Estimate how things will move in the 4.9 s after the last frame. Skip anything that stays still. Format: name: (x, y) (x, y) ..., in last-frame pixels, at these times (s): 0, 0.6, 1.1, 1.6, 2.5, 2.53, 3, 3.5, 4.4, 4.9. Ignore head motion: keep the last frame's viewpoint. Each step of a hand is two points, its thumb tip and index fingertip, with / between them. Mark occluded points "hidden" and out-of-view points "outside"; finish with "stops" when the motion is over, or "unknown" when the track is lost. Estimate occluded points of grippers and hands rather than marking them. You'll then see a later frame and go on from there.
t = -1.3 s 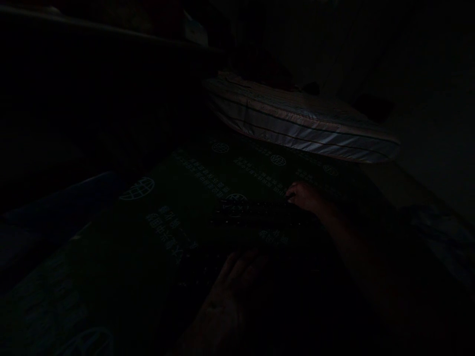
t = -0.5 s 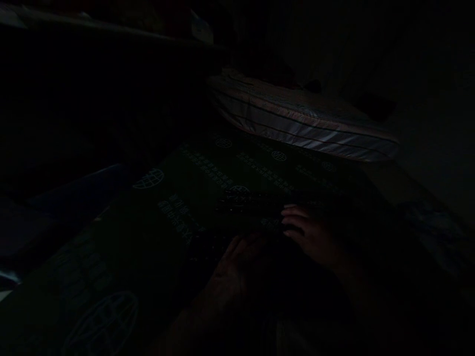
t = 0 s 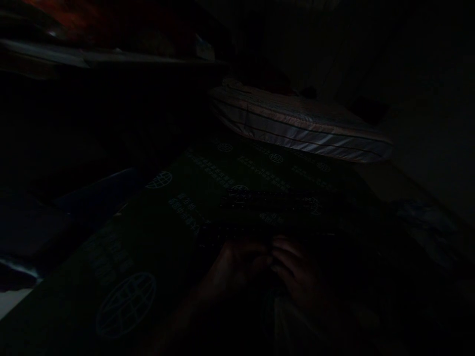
black keycap: (269, 255) (274, 267) (267, 257) hidden hidden hidden hidden hidden hidden hidden
left hand: (269, 260)/(271, 260) (277, 279)/(275, 271) (266, 260)/(266, 261) (242, 232)/(247, 230) (261, 248)/(265, 242) (264, 251)/(268, 245) (274, 263)/(279, 252) (275, 258)/(279, 248) (275, 257)/(282, 248) (275, 259)/(281, 251)
right hand: (276, 262)/(265, 253) (283, 282)/(273, 274) (293, 269)/(286, 262) (283, 251)/(278, 249) (284, 252)/(276, 250) (285, 252)/(276, 250) (285, 249)/(276, 249) (285, 248)/(276, 245) (285, 251)/(276, 244) (285, 253)/(274, 245)

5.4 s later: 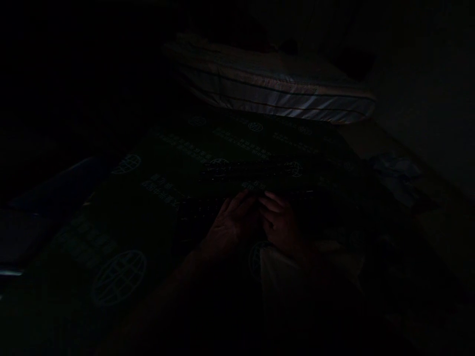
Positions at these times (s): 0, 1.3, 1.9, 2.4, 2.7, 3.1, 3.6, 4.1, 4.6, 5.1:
right hand: (264, 216)/(253, 210) (285, 199)/(278, 195) (283, 199)/(277, 196) (282, 198)/(276, 195) (283, 198)/(276, 195) (283, 197)/(277, 194) (279, 174)/(274, 174) (272, 157)/(267, 158) (269, 159)/(265, 160) (268, 160)/(265, 161)

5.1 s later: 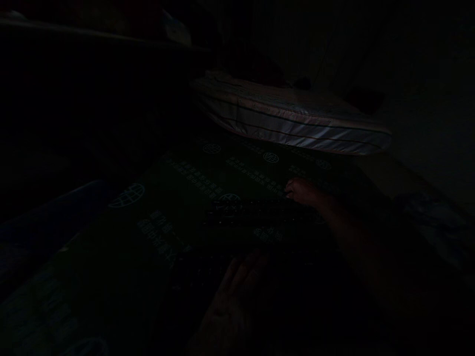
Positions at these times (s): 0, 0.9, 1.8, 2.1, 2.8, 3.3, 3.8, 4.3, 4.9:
black keycap: (287, 196) (289, 252) (285, 258) (285, 261) (285, 263) hidden hidden hidden hidden
left hand: (266, 301)/(281, 283) (276, 301)/(281, 283) (277, 303)/(282, 282) (277, 303)/(282, 283) (277, 302)/(282, 282) (279, 303)/(287, 283) (279, 303)/(286, 282) (287, 307)/(289, 278) (286, 304)/(287, 275)
right hand: (288, 197)/(285, 197) (297, 273)/(288, 269) (296, 278)/(285, 278) (297, 279)/(285, 277) (297, 285)/(285, 276) (292, 296)/(282, 280) (304, 281)/(296, 267) (322, 266)/(313, 255) (324, 263)/(315, 252)

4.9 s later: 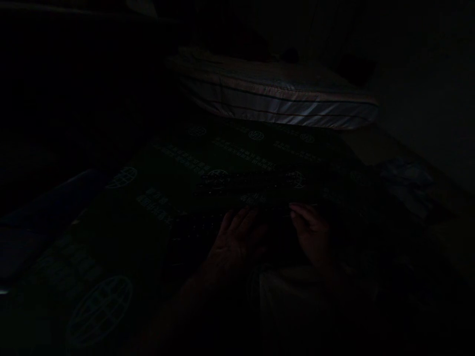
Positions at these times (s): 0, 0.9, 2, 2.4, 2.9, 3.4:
left hand: (264, 246)/(266, 227) (261, 240)/(265, 224) (268, 233)/(267, 223) (264, 236)/(266, 226) stops

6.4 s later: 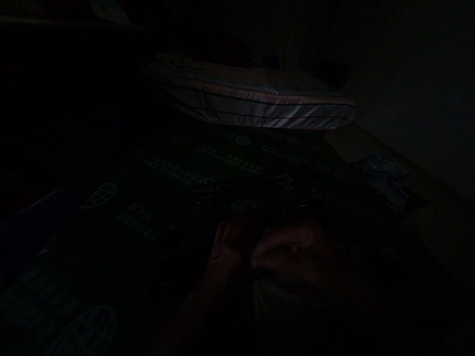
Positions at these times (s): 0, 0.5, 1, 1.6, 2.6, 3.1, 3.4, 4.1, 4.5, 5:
black keycap: hidden hidden hidden hidden (263, 168) (269, 199) (274, 238) (271, 263) (272, 260) (231, 224)
left hand: (254, 244)/(258, 231) (253, 243)/(257, 234) (252, 243)/(256, 235) (255, 244)/(258, 234) (253, 242)/(257, 235) (255, 243)/(259, 234) (257, 244)/(260, 235) (273, 268)/(276, 264) (274, 270)/(277, 264) (227, 225)/(232, 219)
right hand: (270, 238)/(261, 233) (272, 174)/(268, 172) (267, 174)/(264, 175) (266, 169)/(261, 169) (263, 169)/(261, 168) (270, 201)/(265, 200) (277, 239)/(270, 237) (280, 276)/(264, 270) (289, 267)/(274, 256) (275, 234)/(270, 233)

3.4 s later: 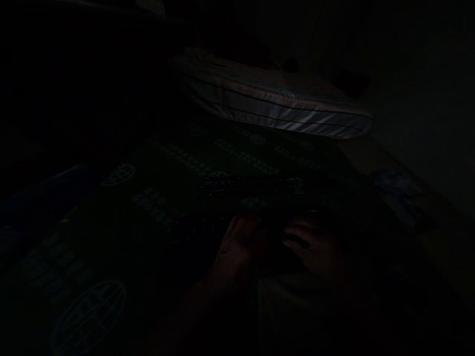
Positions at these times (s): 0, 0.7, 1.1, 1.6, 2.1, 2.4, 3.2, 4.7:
black keycap: (284, 237) (280, 262) (281, 259) (243, 218) (245, 218) (246, 219) hidden hidden
left hand: (267, 241)/(270, 232) (282, 267)/(285, 263) (283, 269)/(286, 264) (239, 218)/(243, 213) (242, 221)/(246, 216) (243, 221)/(248, 217) (244, 222)/(249, 218) (265, 241)/(268, 233)
right hand: (286, 239)/(280, 236) (288, 275)/(272, 268) (297, 268)/(283, 255) (283, 234)/(279, 232) (280, 232)/(274, 232) (279, 233)/(274, 234) (279, 233)/(274, 232) (281, 240)/(274, 232)

